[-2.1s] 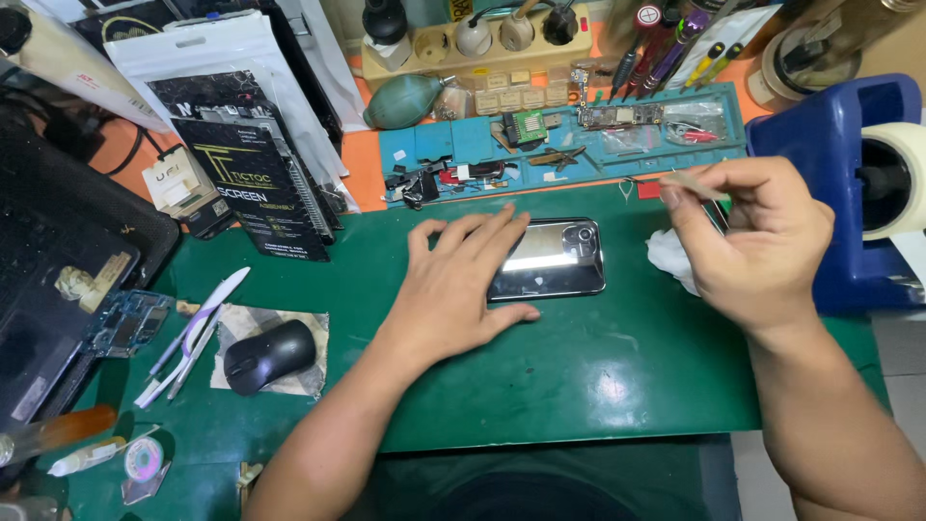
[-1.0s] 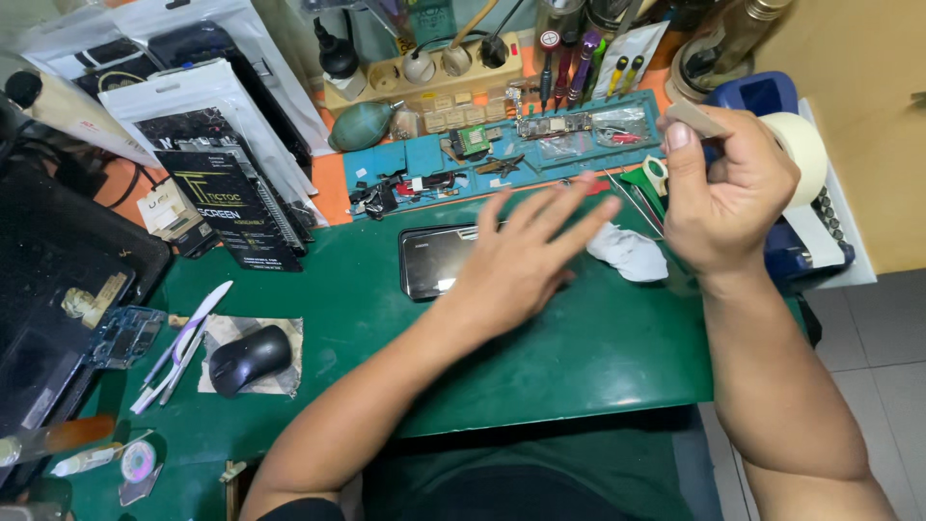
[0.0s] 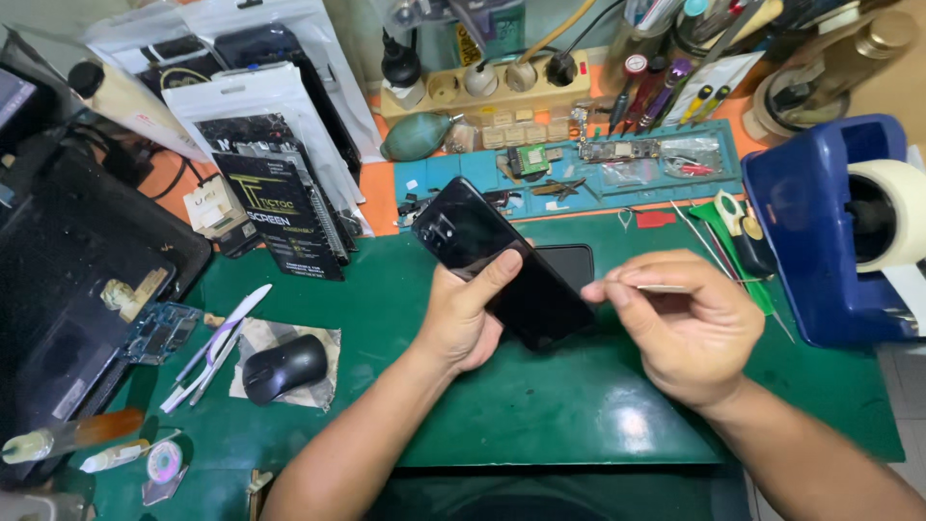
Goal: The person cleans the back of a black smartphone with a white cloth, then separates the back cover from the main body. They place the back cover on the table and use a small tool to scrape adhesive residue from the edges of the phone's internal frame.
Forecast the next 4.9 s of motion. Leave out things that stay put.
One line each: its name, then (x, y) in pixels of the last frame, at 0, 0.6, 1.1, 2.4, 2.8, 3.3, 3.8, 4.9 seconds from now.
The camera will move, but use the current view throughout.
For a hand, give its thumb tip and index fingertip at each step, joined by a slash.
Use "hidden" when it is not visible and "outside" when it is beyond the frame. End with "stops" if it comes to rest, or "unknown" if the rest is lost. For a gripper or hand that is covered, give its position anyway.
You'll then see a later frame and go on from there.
black smartphone body: (503, 263) (479, 280) (477, 285) (444, 255) (455, 236) (453, 218) (427, 229) (421, 241)
glossy black phone back cover: (503, 263) (479, 280) (477, 285) (444, 255) (455, 236) (453, 218) (427, 229) (421, 241)
thin pry blade with taped grip: (654, 289) (610, 339) (612, 334) (597, 295) (613, 276) (600, 284) (595, 297) (586, 315)
left hand: (516, 257)/(520, 240) (519, 298)/(513, 267) (532, 305)/(523, 267) (490, 236)/(459, 219) (495, 230)/(516, 184) (490, 235)/(504, 190) (466, 245)/(477, 190) (452, 260)/(479, 203)
right hand: (613, 289)/(628, 287) (574, 320)/(590, 308) (575, 306)/(578, 301) (546, 305)/(552, 310) (573, 280)/(571, 281) (561, 281)/(560, 293) (561, 289)/(554, 299) (549, 304)/(541, 310)

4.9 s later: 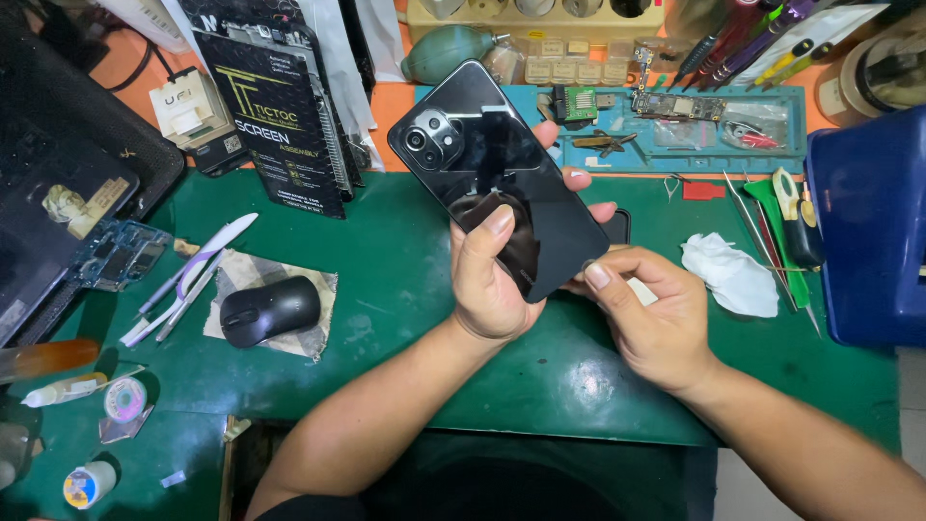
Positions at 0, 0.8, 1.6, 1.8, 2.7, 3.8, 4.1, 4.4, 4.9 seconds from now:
black smartphone body: (498, 181) (498, 189) (633, 256) (607, 290) (607, 253) (596, 239) (596, 244) (597, 245) (586, 228)
glossy black phone back cover: (498, 181) (498, 189) (633, 256) (607, 290) (607, 253) (596, 239) (596, 244) (597, 245) (586, 228)
thin pry blade with taped grip: (637, 291) (584, 323) (810, 239) (764, 243) (719, 247) (676, 263) (678, 267) (685, 268) (679, 280)
left hand: (505, 210)/(537, 145) (494, 219)/(529, 148) (502, 171)/(623, 222) (621, 294)/(652, 263) (622, 256)/(625, 227) (615, 236)/(606, 217) (617, 240)/(613, 212) (620, 238)/(615, 202) (611, 212)/(600, 176)
right hand: (596, 274)/(582, 279) (549, 313)/(551, 316) (744, 251)/(761, 259) (701, 250)/(721, 264) (681, 219)/(680, 227) (646, 252)/(641, 264) (651, 254)/(642, 266) (651, 255)/(649, 269) (639, 267)/(637, 282)

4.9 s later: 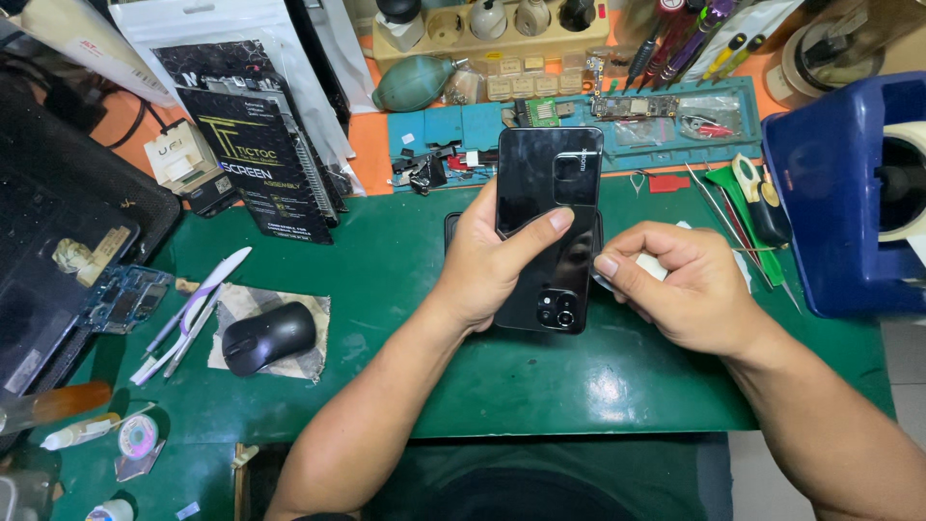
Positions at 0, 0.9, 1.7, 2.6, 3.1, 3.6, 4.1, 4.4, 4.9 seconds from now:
black smartphone body: (547, 229) (543, 225) (526, 210) (517, 208) (514, 206) (489, 197) (470, 214) (469, 217) (465, 221)
glossy black phone back cover: (547, 229) (543, 225) (526, 210) (517, 208) (514, 206) (489, 197) (470, 214) (469, 217) (465, 221)
thin pry blade with taped grip: (641, 269) (645, 273) (644, 274) (636, 286) (641, 288) (635, 287) (591, 312) (573, 331) (541, 357)
left hand: (567, 212)/(555, 179) (562, 210)/(547, 176) (555, 211)/(530, 172) (534, 196)/(515, 170) (532, 193)/(510, 167) (489, 183)/(468, 162) (430, 222)/(489, 153) (431, 231)/(484, 159) (433, 238)/(481, 160)
right hand: (603, 261)/(603, 275) (604, 265)/(605, 280) (597, 259)/(598, 265) (595, 281)/(592, 292) (597, 281)/(597, 292) (591, 273)/(588, 291) (585, 275)/(579, 284) (565, 298)/(559, 304) (534, 331)/(527, 341)

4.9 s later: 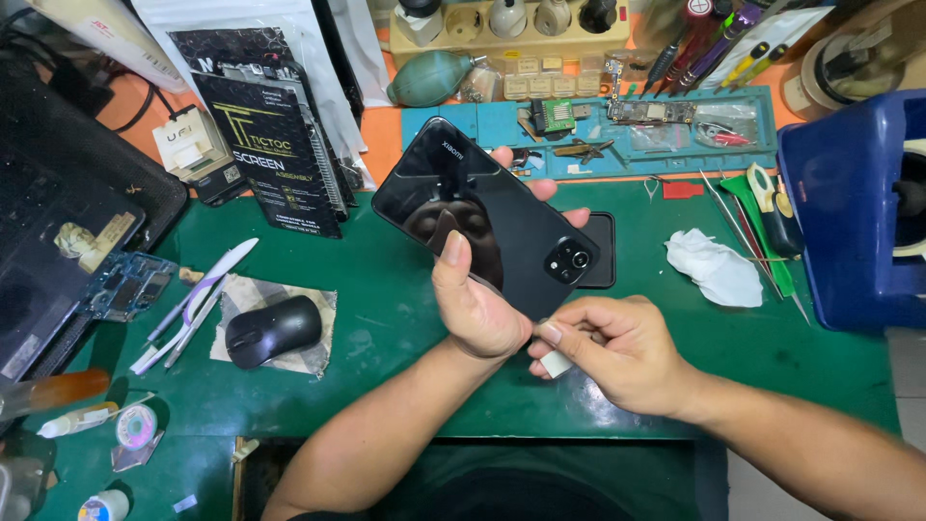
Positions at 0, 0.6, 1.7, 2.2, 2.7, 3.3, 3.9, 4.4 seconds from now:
black smartphone body: (486, 220) (630, 177) (597, 241) (594, 240) (626, 253) (630, 259) (650, 256) (666, 252)
glossy black phone back cover: (486, 220) (630, 177) (597, 241) (591, 237) (584, 243) (576, 249) (564, 262) (555, 266)
thin pry blade with taped grip: (554, 360) (754, 234) (674, 275) (729, 250) (713, 258) (695, 266) hidden hidden
left hand: (455, 236)/(503, 159) (402, 204)/(586, 188) (640, 304)/(558, 146) (628, 289)/(558, 147) (617, 302)/(574, 151) (588, 310)/(591, 159) (558, 319)/(616, 239) (542, 305)/(553, 303)
right hand: (549, 334)/(540, 344) (753, 189)/(758, 194) (638, 250)/(642, 263) (676, 226)/(682, 245) (650, 261)/(662, 250) (698, 193)/(696, 196) (679, 254)/(668, 203) (699, 244)/(688, 194)

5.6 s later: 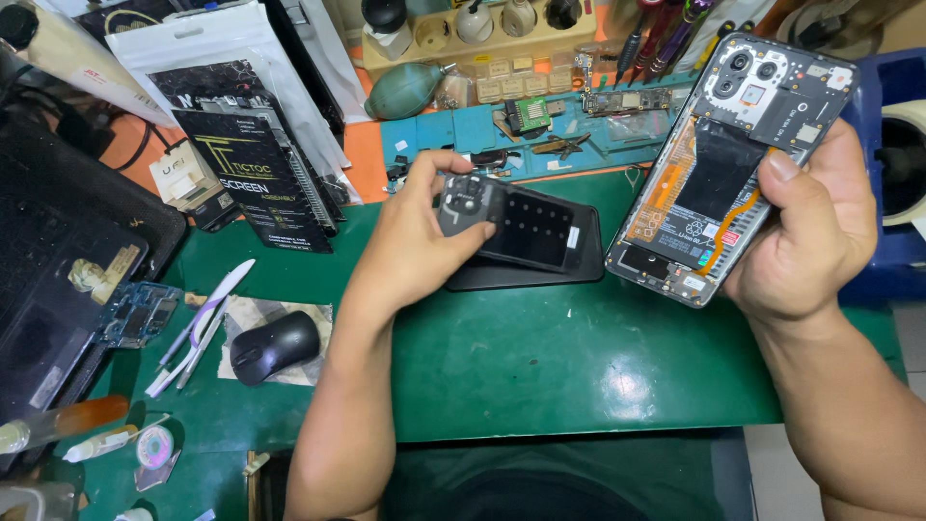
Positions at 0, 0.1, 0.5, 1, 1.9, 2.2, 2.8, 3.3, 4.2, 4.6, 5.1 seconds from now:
black smartphone body: (728, 171) (724, 171) (716, 174) (727, 171) (755, 167) (751, 167) (749, 167) (648, 200) (603, 230) (602, 230) (594, 230)
glossy black phone back cover: (514, 226) (511, 233) (519, 248) (521, 252) (535, 252) (533, 250) (524, 245) (463, 241) stops
black phone case: (524, 272) (524, 272) (524, 272) (524, 272) (533, 246) (533, 246) (524, 246) (454, 243) stops
left hand: (488, 230)/(466, 176) (480, 249)/(460, 179) (505, 263)/(471, 220) (480, 259)/(470, 213) (530, 301)/(531, 215) (531, 295)/(529, 211) (577, 309)/(583, 256) (555, 239)/(558, 199) (586, 280)/(564, 244) (585, 281)/(568, 243) (589, 284)/(576, 228)
right hand: (779, 169)/(781, 107) (777, 168)/(780, 106) (766, 170)/(767, 111) (780, 170)/(781, 113) (823, 161)/(820, 139) (817, 162)/(812, 100) (805, 164)/(802, 101) (690, 191)/(679, 145) (638, 232)/(624, 185) (637, 231)/(618, 192) (628, 236)/(617, 193)

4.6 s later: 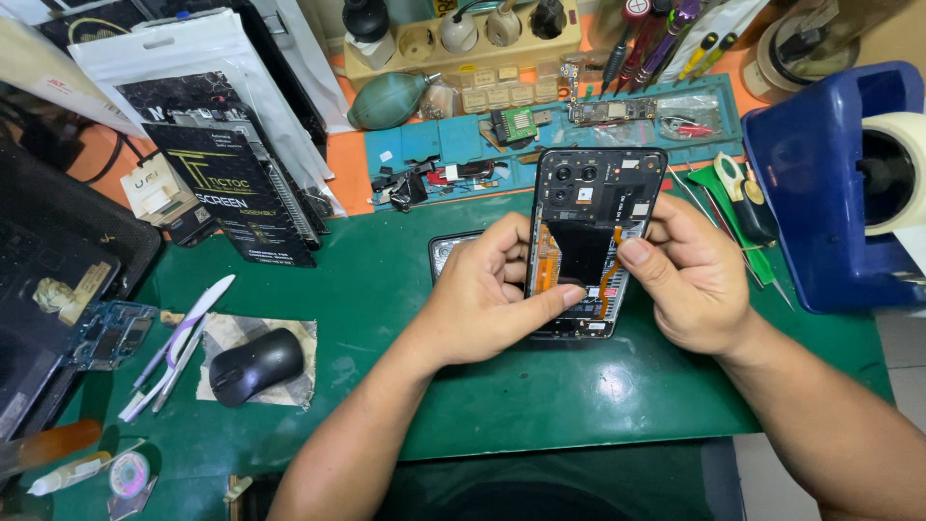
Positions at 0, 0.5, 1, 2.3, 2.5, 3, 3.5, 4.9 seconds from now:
black smartphone body: (592, 243) (584, 244) (501, 228) (494, 220) (508, 288) (521, 379) (517, 368) (517, 368)
glossy black phone back cover: (451, 255) (451, 255) (451, 255) (451, 255) (462, 266) (494, 299) (522, 328) (522, 328)
black phone case: (443, 258) (443, 258) (443, 258) (443, 258) (456, 269) (495, 302) (522, 329) (522, 329)
white cloth: hidden hidden hidden (668, 295) (668, 295) (674, 287) (678, 281) outside
left hand: (576, 296)/(558, 257) (580, 299)/(566, 241) (556, 274)/(487, 178) (506, 268)/(476, 144) (504, 337)/(512, 229) (517, 413)/(501, 345) (512, 397)/(497, 347) (508, 289)/(521, 275)
right hand: (628, 245)/(607, 204) (618, 249)/(606, 205) (633, 239)/(604, 205) (572, 309)/(586, 314) (612, 207)/(658, 236) (582, 294)/(565, 200) (650, 303)/(647, 251) (631, 65)/outside

